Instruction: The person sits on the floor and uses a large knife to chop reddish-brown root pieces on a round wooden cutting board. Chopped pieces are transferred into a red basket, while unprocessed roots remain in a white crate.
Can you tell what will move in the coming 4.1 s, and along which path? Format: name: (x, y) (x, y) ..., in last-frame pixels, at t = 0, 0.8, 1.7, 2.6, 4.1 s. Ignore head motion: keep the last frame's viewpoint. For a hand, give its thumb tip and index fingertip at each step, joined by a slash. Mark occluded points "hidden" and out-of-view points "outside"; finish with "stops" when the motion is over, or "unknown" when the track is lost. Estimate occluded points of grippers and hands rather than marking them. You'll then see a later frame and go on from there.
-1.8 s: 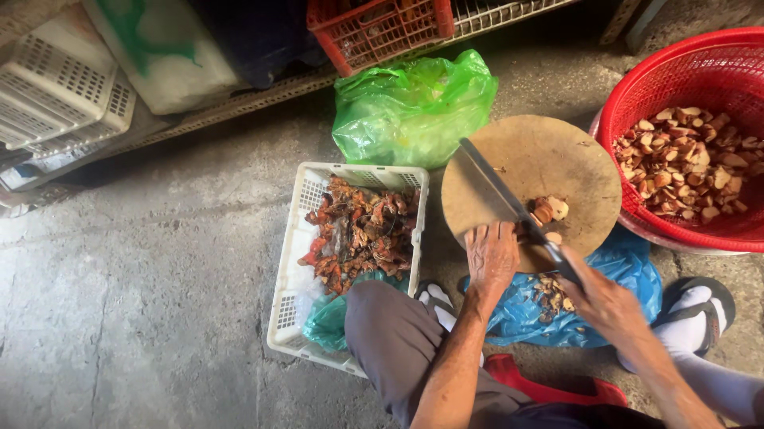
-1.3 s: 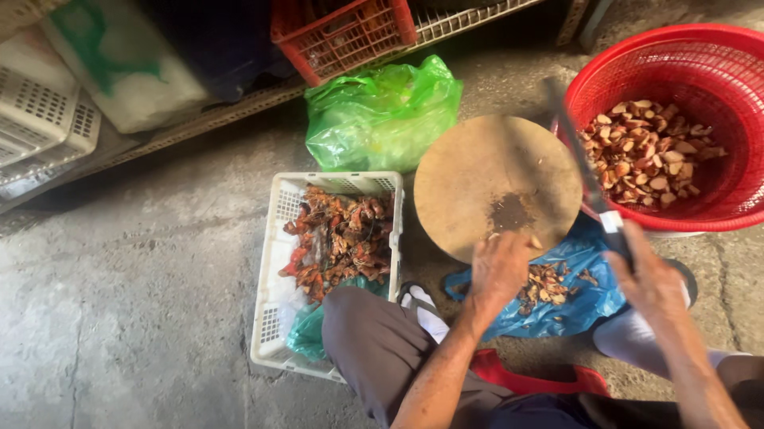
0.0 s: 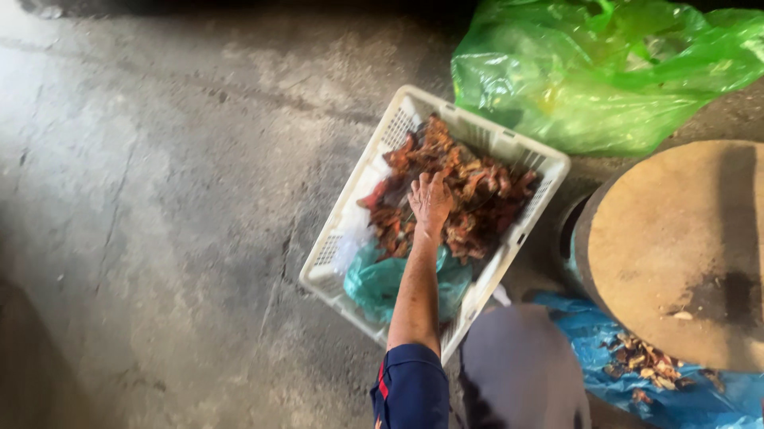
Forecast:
large knife with black handle: hidden hidden outside outside (763, 243)
knobby reddish-brown root: hidden hidden hidden (449, 197) (705, 284)
left hand: (446, 181)/(445, 165) (457, 175)/(456, 172) outside (472, 199)/(458, 175) (651, 303)/(652, 275)

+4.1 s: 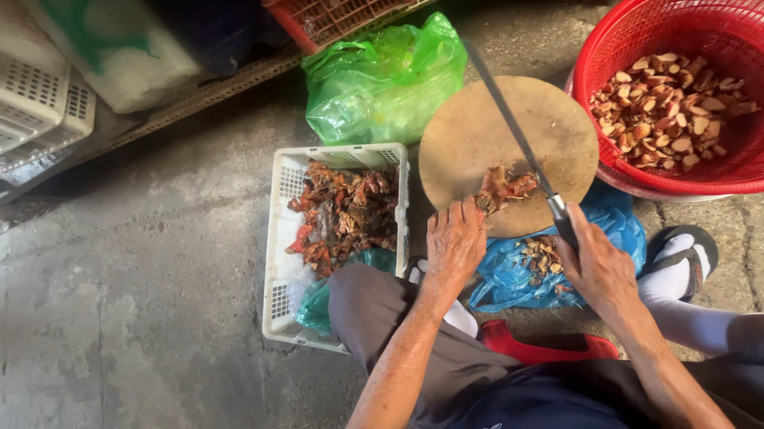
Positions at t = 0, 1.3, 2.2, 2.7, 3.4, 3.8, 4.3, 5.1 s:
large knife with black handle: (525, 149) (526, 152) (531, 151) (534, 159) (547, 139) (519, 180) (601, 153) (550, 137)
knobby reddish-brown root: (499, 189) (501, 189) (502, 190) (502, 190) (503, 190) (495, 192) (509, 196) (513, 201)
left hand: (481, 219)/(470, 200) (491, 224)/(478, 207) (496, 229)/(484, 215) (499, 228)/(486, 210) (501, 228)/(488, 212) (494, 223)/(479, 216) (494, 217)/(482, 205) (494, 230)/(479, 221)
right hand: (559, 247)/(572, 207) (561, 244)/(572, 205) (565, 240)/(578, 198) (566, 243)/(581, 202) (558, 249)/(577, 210) (558, 259)/(563, 223) (626, 246)/(647, 210) (574, 250)/(583, 217)

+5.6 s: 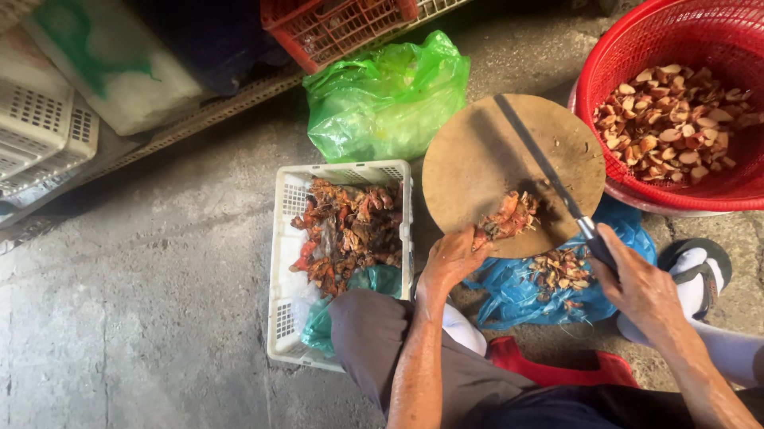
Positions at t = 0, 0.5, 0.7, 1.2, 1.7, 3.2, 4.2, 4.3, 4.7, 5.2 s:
large knife with black handle: (556, 182) (533, 193) (540, 192) (538, 196) (530, 198) (521, 190) (510, 202) (510, 201) (538, 171) (535, 190)
knobby reddish-brown root: (507, 218) (516, 225) (517, 224) (514, 226) (514, 225) (507, 222) (499, 226) (497, 223) (495, 221) (483, 218)
left hand: (490, 244)/(473, 236) (497, 244)/(484, 236) (498, 247)/(485, 238) (495, 250)/(483, 242) (497, 248)/(483, 241) (493, 235)/(509, 258) (489, 230)/(499, 251) (488, 230)/(497, 252) (482, 234)/(490, 256) (465, 234)/(474, 250)
right hand: (588, 264)/(600, 223) (570, 273)/(586, 234) (579, 273)/(593, 233) (574, 275)/(583, 235) (565, 277)/(574, 235) (560, 269)/(566, 230) (554, 275)/(563, 234) (553, 279)/(558, 237) (573, 271)/(588, 228) (569, 264)/(579, 225)

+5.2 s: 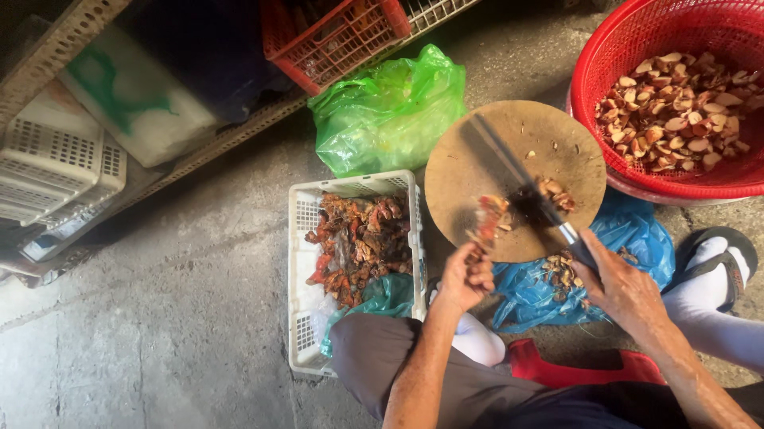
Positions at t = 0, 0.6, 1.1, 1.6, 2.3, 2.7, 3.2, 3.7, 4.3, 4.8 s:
large knife with black handle: (536, 194) (581, 168) (593, 136) (553, 182) (552, 191) (530, 206) (540, 225) (547, 185) (537, 201) (522, 205)
knobby reddish-brown root: (487, 224) (467, 215) (459, 225) (459, 225) (498, 219) (504, 229) (496, 202) (512, 220) (514, 222) (516, 227)
bunch of brown root trimmings: (554, 194) (554, 194) (563, 199) (572, 263) hidden hidden hidden hidden hidden hidden
left hand: (471, 241)/(480, 256) (455, 227)/(446, 210) (588, 215)/(584, 197) (542, 271)/(539, 260) (483, 232)/(480, 213) (487, 246)/(473, 228) (509, 215)/(471, 198) (524, 246)/(495, 211) (513, 239)/(507, 236) (514, 235)/(506, 235)
right hand: (576, 268)/(583, 228) (607, 258)/(626, 215) (628, 246)/(653, 204) (598, 258)/(610, 220) (593, 267)/(603, 229) (578, 284)/(583, 242) (580, 302)/(590, 260) (589, 283)/(603, 238) (573, 265)/(579, 225) (572, 276)/(573, 232)

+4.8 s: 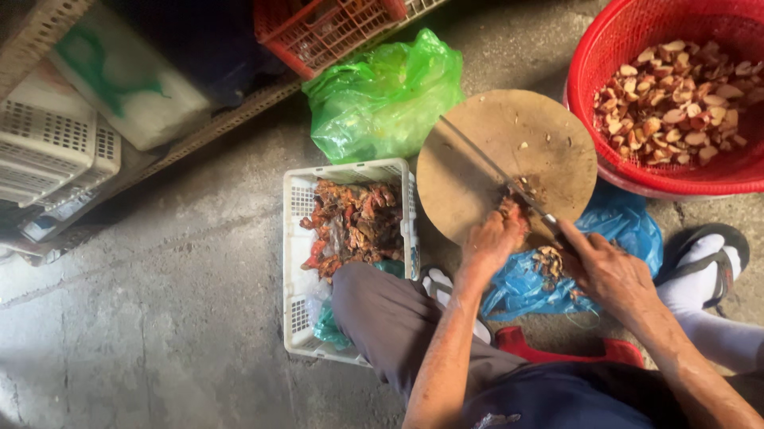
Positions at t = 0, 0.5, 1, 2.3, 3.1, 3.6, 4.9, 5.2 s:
large knife with black handle: (516, 191) (506, 172) (533, 159) (517, 186) (609, 187) (565, 214) (522, 182) (537, 166)
knobby reddish-brown root: (511, 212) (507, 215) (493, 217) (480, 227) (457, 200) (469, 200) (506, 206) (507, 202)
left hand: (509, 221)/(500, 220) (493, 215)/(498, 226) (474, 215)/(480, 223) (470, 225)/(474, 232) (553, 195)/(554, 184) (461, 225)/(448, 205) (491, 227)/(484, 217) (489, 227)/(484, 212)
right hand: (563, 260)/(566, 217) (559, 257)/(565, 217) (566, 244)/(579, 202) (558, 256)/(560, 215) (639, 273)/(655, 231) (601, 287)/(603, 254) (563, 255)/(571, 213) (576, 256)/(588, 213)

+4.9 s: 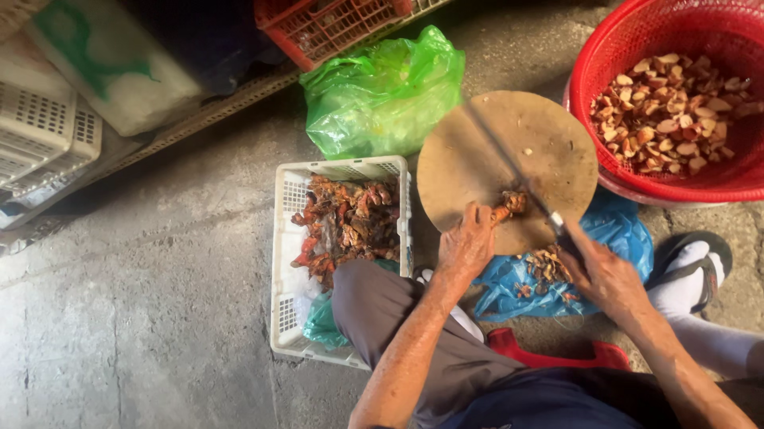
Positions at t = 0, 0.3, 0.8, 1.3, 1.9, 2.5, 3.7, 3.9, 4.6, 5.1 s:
large knife with black handle: (525, 182) (541, 167) (547, 169) (538, 190) (536, 195) (530, 195) (533, 188) (522, 200) (549, 174) (543, 181)
knobby reddish-brown root: (507, 206) (509, 202) (508, 206) (503, 211) (510, 210) (532, 218) (521, 207) (525, 210) (514, 225) (521, 219)
left hand: (492, 226)/(485, 216) (490, 226)/(485, 211) (494, 225)/(490, 212) (490, 228)/(488, 209) (496, 231)/(513, 211) (527, 230)/(541, 219) (513, 223)/(514, 210) (518, 233)/(521, 222) (523, 243)/(514, 222) (531, 234)/(525, 217)
right hand: (562, 257)/(573, 215) (577, 258)/(590, 216) (581, 266)/(597, 224) (569, 258)/(581, 223) (574, 273)/(584, 232) (573, 277)/(580, 236) (577, 276)/(586, 233) (569, 275)/(574, 235) (584, 272)/(603, 229) (581, 269)/(594, 227)

